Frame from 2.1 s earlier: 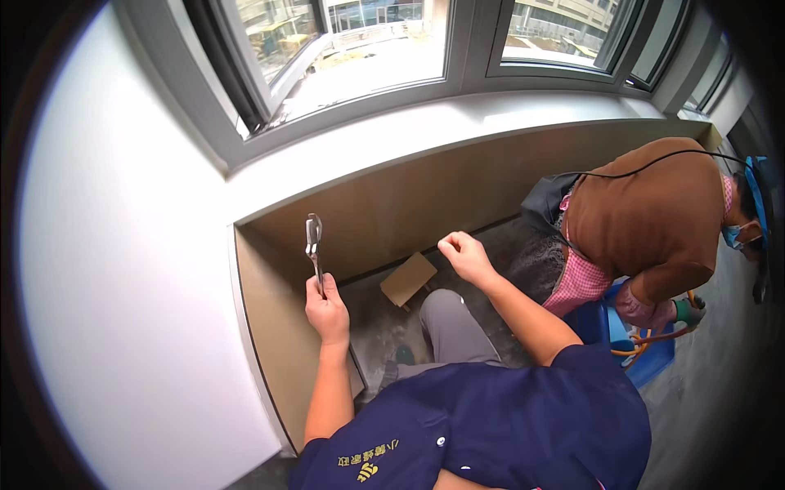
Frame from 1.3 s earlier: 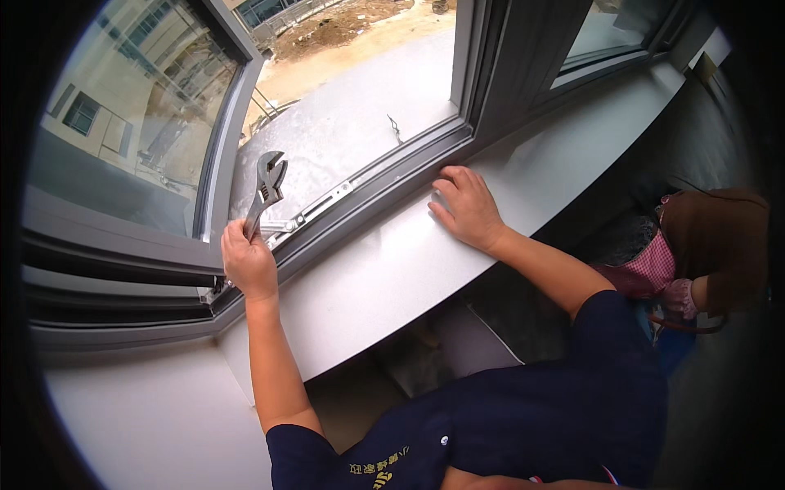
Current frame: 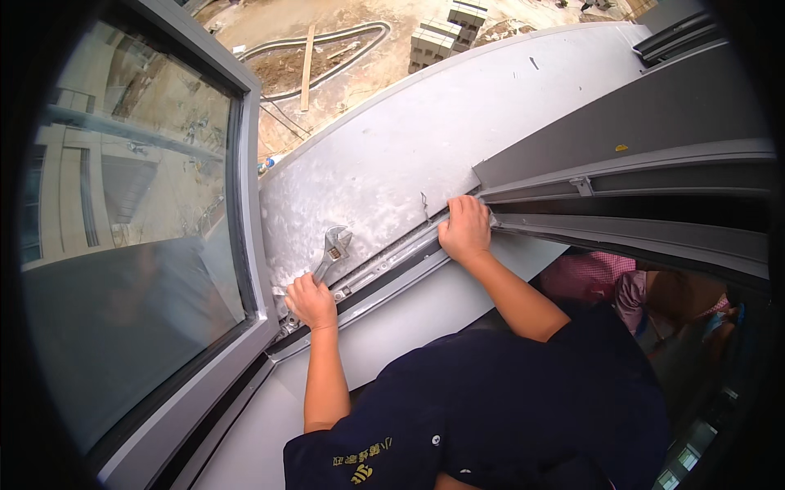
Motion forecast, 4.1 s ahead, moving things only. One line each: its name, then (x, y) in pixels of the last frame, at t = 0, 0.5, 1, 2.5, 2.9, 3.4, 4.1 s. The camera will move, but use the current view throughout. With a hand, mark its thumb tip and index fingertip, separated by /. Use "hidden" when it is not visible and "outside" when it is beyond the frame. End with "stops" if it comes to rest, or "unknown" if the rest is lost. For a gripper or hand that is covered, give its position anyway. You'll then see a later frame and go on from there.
silver adjustable wrench: (324, 266) (333, 235) (341, 227) (341, 234) (344, 234) (342, 237) (346, 242)
left hand: (318, 282)/(313, 277) (336, 245)/(322, 238) (345, 235)/(332, 226) (344, 242)/(331, 232) (346, 242)/(332, 233) (344, 245)/(331, 234) (351, 246)/(337, 239)
right hand: (449, 219)/(451, 207) (439, 216)/(447, 211) (443, 222)/(451, 216) (447, 229)/(451, 223) (448, 227)/(451, 222) (451, 228)/(452, 223) (458, 232)/(460, 226)

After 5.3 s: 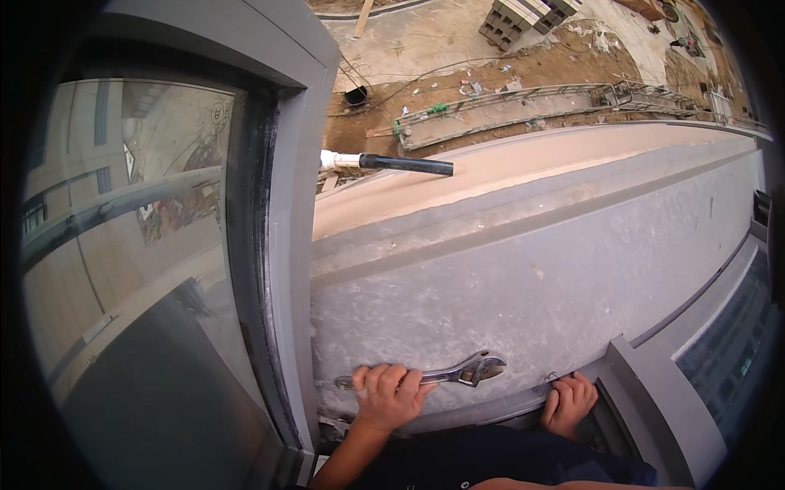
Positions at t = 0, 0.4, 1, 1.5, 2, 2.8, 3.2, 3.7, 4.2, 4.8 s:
silver adjustable wrench: (428, 377) (428, 375) (424, 367) (416, 350) (418, 347) (415, 340) (416, 349) (415, 336) (405, 315) hidden
orange hose: hidden hidden hidden hidden (600, 379) (600, 379) (601, 362) (597, 401) (608, 464) outside
left hand: (434, 382)/(417, 373) (433, 380)/(417, 372) (426, 373)/(410, 365) (416, 358)/(399, 352) (420, 354)/(403, 346) (395, 366)/(375, 350) (396, 371)/(382, 359) (385, 362)/(375, 353) (377, 339)/(363, 326) unknown
right hand: (553, 392)/(557, 385) (552, 390)/(556, 383) (549, 386)/(551, 382) (546, 380)/(549, 377) (559, 386)/(560, 383) (595, 394)/(608, 388) (605, 375)/(616, 372) (599, 426)/(608, 422) outside outside

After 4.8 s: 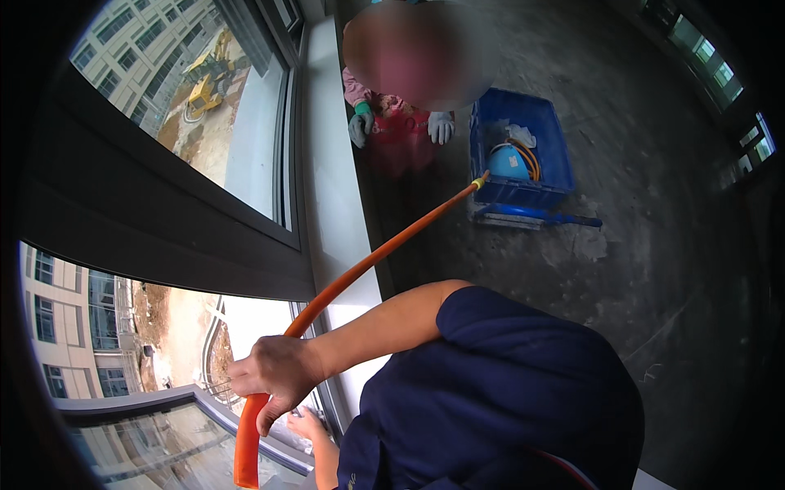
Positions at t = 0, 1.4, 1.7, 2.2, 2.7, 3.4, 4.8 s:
orange hose: (321, 300) (170, 400) (220, 347) (261, 314) (218, 358) (250, 359) (178, 346)
right hand: (272, 436)/(262, 390) (180, 451)/(166, 419) (169, 429)/(158, 403) (186, 381)/(183, 360) (219, 368)/(215, 353) (248, 359)/(243, 353) (175, 350)/(181, 339)

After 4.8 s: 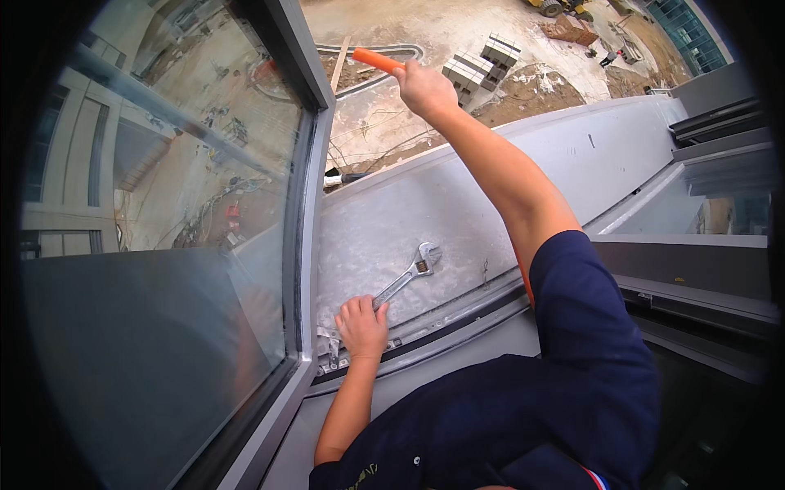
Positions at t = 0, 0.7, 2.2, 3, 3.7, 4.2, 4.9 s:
orange hose: (388, 65) (400, 162) (407, 144) (466, 188) (466, 188) (466, 191) (474, 194)
left hand: (385, 307)/(370, 300) (389, 315)/(375, 308) (386, 310)/(371, 303) (341, 206)/(339, 196) (356, 209)/(359, 196) (353, 174)/(355, 173) (371, 192)/(377, 185)
right hand: (397, 70)/(411, 75) (419, 161)/(418, 158) (420, 148)/(423, 142) (414, 157)/(419, 152) (417, 157)/(420, 154) (416, 160)/(418, 156) (418, 165)/(424, 158)

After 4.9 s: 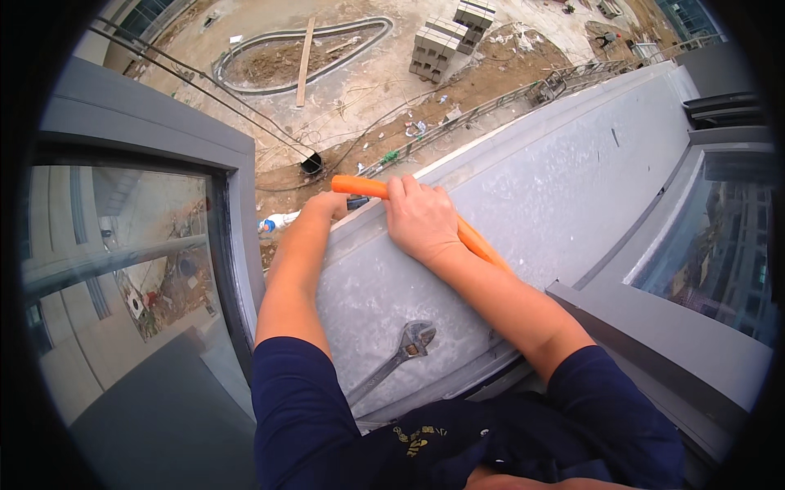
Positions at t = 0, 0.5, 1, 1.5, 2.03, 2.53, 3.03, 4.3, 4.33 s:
orange hose: (471, 236) (472, 237) (474, 233) (499, 161) (369, 148) (364, 161) (361, 164) (425, 147) (425, 147)
black pipe with white and blue valve: (321, 211) (300, 194) (302, 195) (305, 189) (309, 183) (304, 187) (302, 186) (304, 192) (304, 192)
left hand: (343, 216)/(349, 204) (342, 192)/(327, 185) (337, 191)/(324, 186) (332, 189)/(322, 181) (340, 184)/(328, 177) (340, 186)/(328, 178) (329, 182)/(325, 176) (348, 183)/(336, 179) (347, 183)/(335, 178)
right hand: (391, 203)/(398, 193) (388, 201)/(398, 193) (388, 199)/(402, 188) (371, 34)/(400, 31) (363, 160)/(383, 144) (362, 167)/(384, 160) (362, 177)/(385, 169) (357, 178)/(360, 167) (356, 179)/(360, 168)

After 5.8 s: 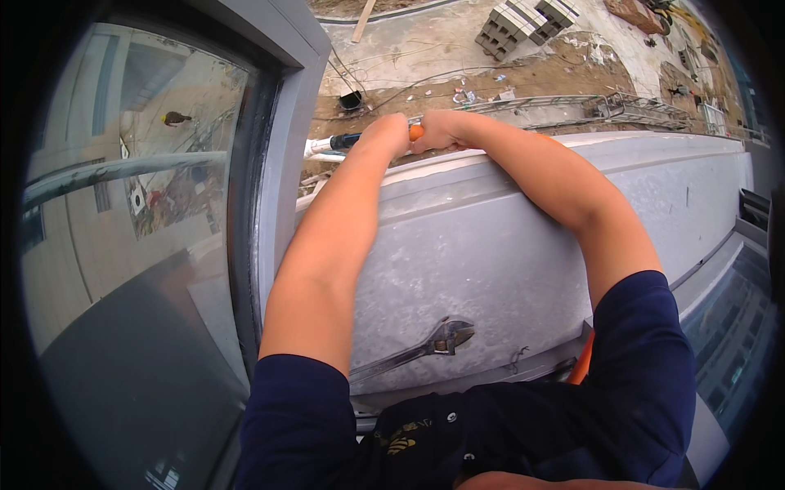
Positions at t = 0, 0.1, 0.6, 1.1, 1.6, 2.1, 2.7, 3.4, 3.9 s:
orange hose: (417, 131) (524, 133) (518, 140) (524, 146) (544, 140) (544, 137) (540, 130) (439, 140) (534, 117)
black pipe with white and blue valve: (350, 141) (350, 142) (351, 142) (352, 144) (367, 140) (365, 140) (363, 139) (373, 143) (370, 142)
left hand: (406, 146)/(397, 135) (405, 147)/(397, 133) (407, 153)/(397, 139) (392, 154)/(379, 143) (403, 152)/(385, 142) (401, 152)/(386, 143) (400, 144)/(386, 139) (400, 153)/(396, 146) (404, 142)/(394, 137)
right hand: (413, 153)/(438, 149) (412, 152)/(434, 147) (414, 146)/(418, 140) (415, 150)/(420, 142) (460, 145)/(461, 134) (439, 151)/(454, 137) (443, 138)/(447, 126) (429, 162)/(455, 154) (434, 122)/(439, 112)

